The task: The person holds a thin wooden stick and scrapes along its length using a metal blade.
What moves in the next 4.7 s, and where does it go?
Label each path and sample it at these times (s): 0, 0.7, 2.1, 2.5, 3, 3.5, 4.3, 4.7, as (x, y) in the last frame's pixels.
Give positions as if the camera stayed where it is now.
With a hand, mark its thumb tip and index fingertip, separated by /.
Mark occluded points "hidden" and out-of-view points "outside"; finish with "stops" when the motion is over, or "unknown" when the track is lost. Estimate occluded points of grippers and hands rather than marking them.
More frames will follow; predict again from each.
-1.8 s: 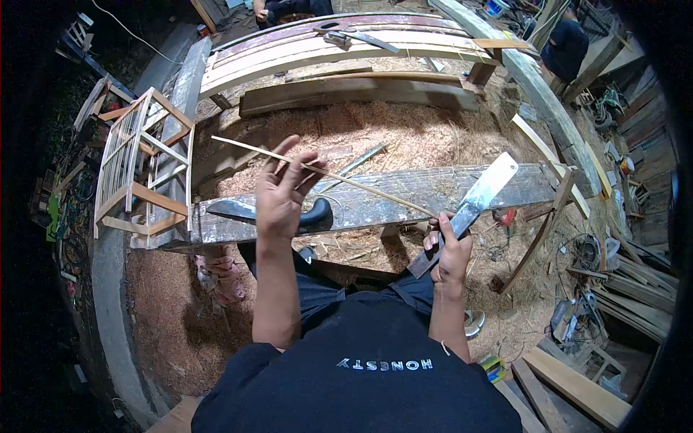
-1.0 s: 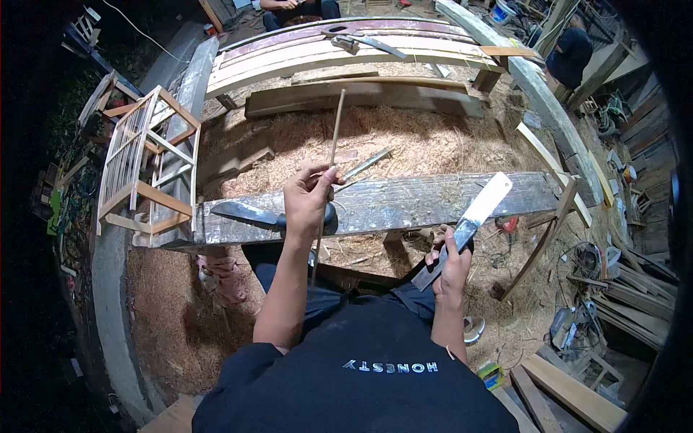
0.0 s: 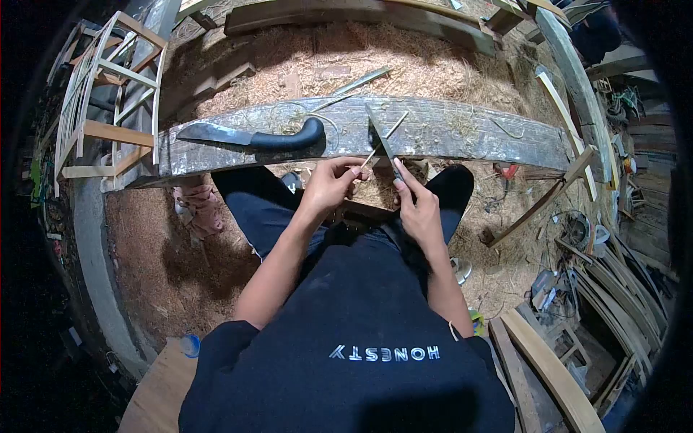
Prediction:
thin wooden stick: (352, 176) (355, 185) (357, 184) (358, 190) (360, 189) (360, 185) (359, 194) (359, 195)
flat rectangular metal blade with a hole: (395, 165) (379, 174) (379, 173) (389, 172) (380, 176) (377, 179) (391, 169) (400, 162)
left hand: (359, 167)/(364, 164) (353, 190)/(360, 184) (351, 197)/(355, 183) (351, 201)/(357, 188) (354, 201)/(363, 199) (356, 195)/(362, 194) (353, 203)/(361, 200) (355, 204)/(362, 201)
right hand: (399, 182)/(399, 161) (387, 195)/(383, 170) (390, 197)/(382, 173) (401, 195)/(392, 169) (389, 199)/(383, 175) (388, 204)/(379, 177) (400, 190)/(395, 166) (406, 183)/(403, 160)

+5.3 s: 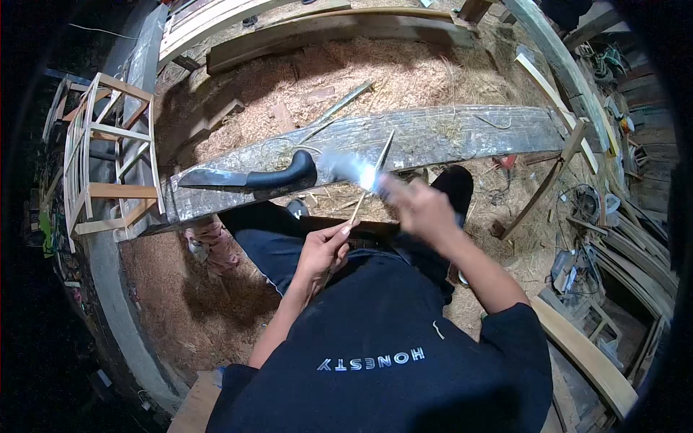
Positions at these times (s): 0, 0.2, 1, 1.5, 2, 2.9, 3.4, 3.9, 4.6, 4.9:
thin wooden stick: (354, 215) (354, 211) (354, 217) (356, 228) (359, 221) (352, 221) (341, 256) (341, 259) stops
flat rectangular metal blade with a hole: (381, 184) (374, 183) (374, 189) (419, 153) (398, 190) (377, 223) (379, 245) (365, 271) (367, 265) (365, 264)
left hand: (349, 229)/(359, 224) (348, 222)/(357, 217) (350, 228)/(361, 223) (350, 234)/(361, 232) (353, 226)/(365, 234) (355, 223)/(357, 224) (336, 264)/(340, 265) stops
right hand: (394, 206)/(383, 183) (385, 210)/(375, 183) (387, 209)/(375, 187) (424, 167)/(424, 146) (394, 194)/(397, 201) (381, 231)/(367, 228) (382, 252)/(372, 258) (366, 274)/(355, 277) stops

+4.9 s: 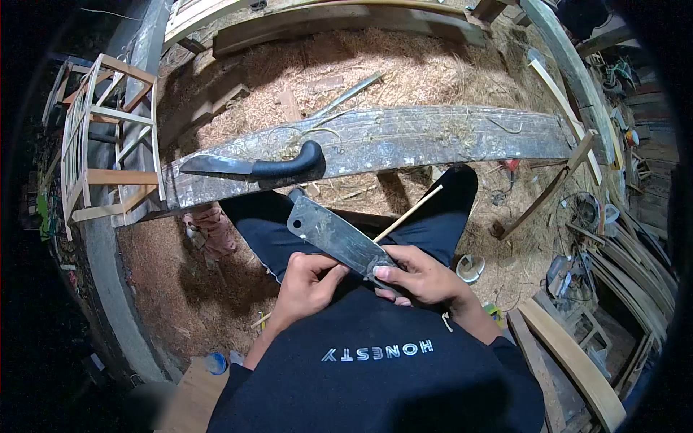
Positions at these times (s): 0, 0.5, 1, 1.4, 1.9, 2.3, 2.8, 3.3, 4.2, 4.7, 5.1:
thin wooden stick: (353, 258) (343, 225) (355, 214) (355, 221) (359, 229) (358, 225) (357, 228) (354, 228) (358, 228) (356, 225) (356, 202)
flat rectangular metal blade with a hole: (376, 263) (433, 186) (387, 211) (390, 216) (430, 176) (393, 213) (394, 217) (391, 220) (418, 185) (462, 174) (428, 183)
left hand: (344, 266)/(349, 261) (343, 226)/(351, 214) (356, 215)/(365, 206) (350, 228)/(360, 228) (361, 229)/(369, 216) (361, 226)/(366, 214) (361, 231)/(366, 218) (360, 232)/(363, 216) (360, 232)/(364, 219) (359, 224)/(370, 220) (362, 199)/(369, 191)
right hand: (374, 270)/(366, 276) (428, 194)/(422, 186) (382, 234)/(376, 199) (387, 234)/(378, 204) (425, 193)/(428, 162) (390, 230)/(377, 205) (399, 226)/(379, 204) (386, 238)/(371, 213) (421, 199)/(409, 167) (474, 156)/(455, 167) (431, 178)/(422, 177)

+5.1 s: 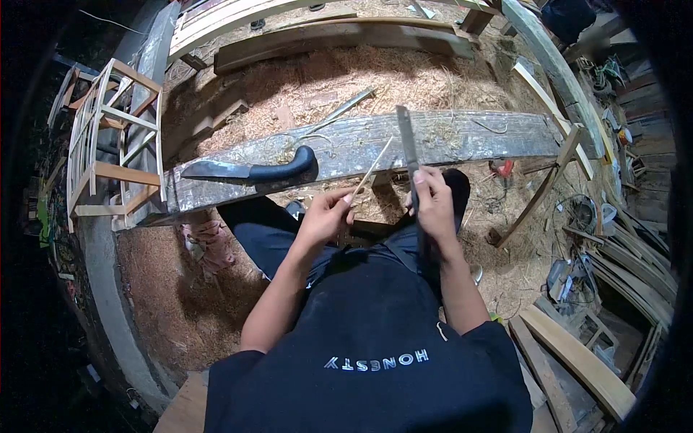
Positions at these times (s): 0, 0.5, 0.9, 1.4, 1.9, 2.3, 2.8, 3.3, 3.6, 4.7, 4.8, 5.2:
thin wooden stick: (346, 201) (347, 202) (351, 207) (358, 217) stops
flat rectangular metal blade with a hole: (415, 179) (386, 192) (389, 180) (389, 182) (373, 199) (382, 188) (386, 184) (376, 193) (378, 189) (425, 174) (409, 166) (377, 202)
left hand: (352, 197)/(359, 191) (353, 192)/(358, 194) (362, 191)/(365, 197) (364, 205)/(365, 200) (363, 209)/(367, 208) (363, 208)/(367, 205) (364, 210)/(367, 206) (362, 206)/(365, 202) stops
right hand: (417, 173)/(409, 175) (384, 201)/(387, 192) (384, 189)/(387, 181) (387, 189)/(390, 186) (374, 210)/(372, 201) (385, 196)/(387, 192) (381, 202)/(382, 194) (372, 205)/(373, 195) (376, 199)/(378, 191) (441, 164)/(415, 164) (416, 178)/(408, 165) (378, 218)/(370, 197)

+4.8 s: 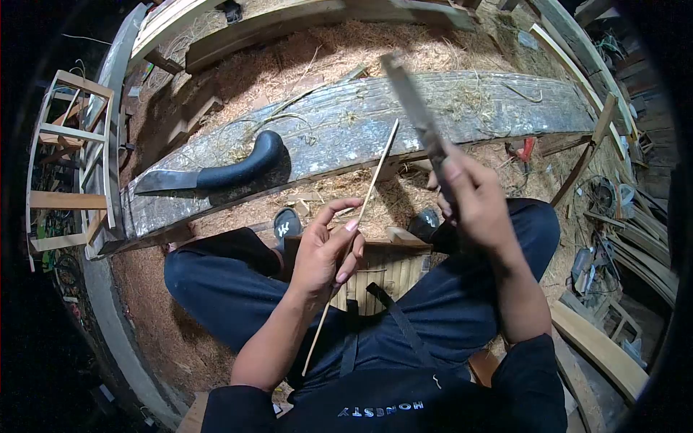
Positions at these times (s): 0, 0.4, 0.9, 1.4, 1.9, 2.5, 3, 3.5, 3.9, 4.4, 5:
thin wooden stick: (351, 240) (354, 237) (352, 242) (347, 245) (346, 248) (343, 251) (341, 254) (345, 253) (352, 241) (360, 244) (354, 251)
flat rectangular metal blade with a hole: (432, 146) (386, 208) (377, 211) (374, 212) (385, 192) (385, 196) (400, 186) (446, 150) (440, 157) (390, 196) (388, 187)
left hand: (354, 220)/(360, 204) (358, 221)/(359, 208) (352, 223)/(359, 210) (352, 224)/(358, 212) (350, 226)/(358, 211) (348, 228)/(357, 216) (344, 232)/(355, 219) (347, 232)/(357, 220) (355, 222)/(366, 209) (366, 224)/(377, 209) (360, 232)/(364, 211)
right hand: (446, 165)/(429, 146) (389, 234)/(374, 201) (384, 235)/(364, 201) (378, 235)/(361, 204) (389, 219)/(376, 183) (389, 217)/(374, 184) (394, 220)/(384, 186) (442, 166)/(445, 140) (465, 162)/(435, 161) (405, 224)/(407, 187) (396, 215)/(421, 208)

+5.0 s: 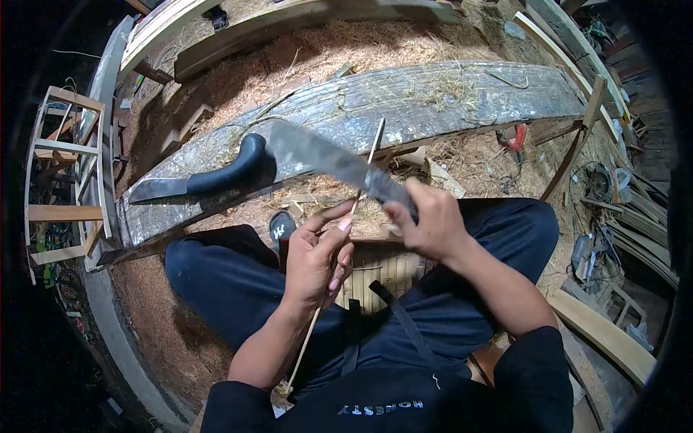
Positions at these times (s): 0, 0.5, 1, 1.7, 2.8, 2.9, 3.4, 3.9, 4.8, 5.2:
thin wooden stick: (341, 247) (339, 251) (337, 253) (340, 262) (342, 264) (335, 259) (337, 253) (339, 257) (336, 257) (342, 268)
flat rectangular metal blade with a hole: (374, 182) (359, 213) (355, 220) (371, 176) (386, 168) (365, 207) (355, 233) (356, 236) (380, 185) (364, 230)
left hand: (346, 228)/(350, 207) (347, 223)/(349, 210) (343, 228)/(349, 212) (350, 241)/(354, 222) (344, 241)/(354, 216) (342, 232)/(352, 210) (338, 224)/(343, 210) (343, 235)/(347, 226) (344, 236)/(351, 223) (349, 244)/(356, 231)
right hand: (382, 209)/(408, 202) (371, 231)/(397, 219) (368, 237)/(393, 224) (379, 213)/(401, 213) (393, 204)/(409, 209) (374, 232)/(397, 223) (366, 247)/(391, 234) (365, 255)/(390, 236) (380, 212)/(406, 210) (374, 247)/(397, 232)

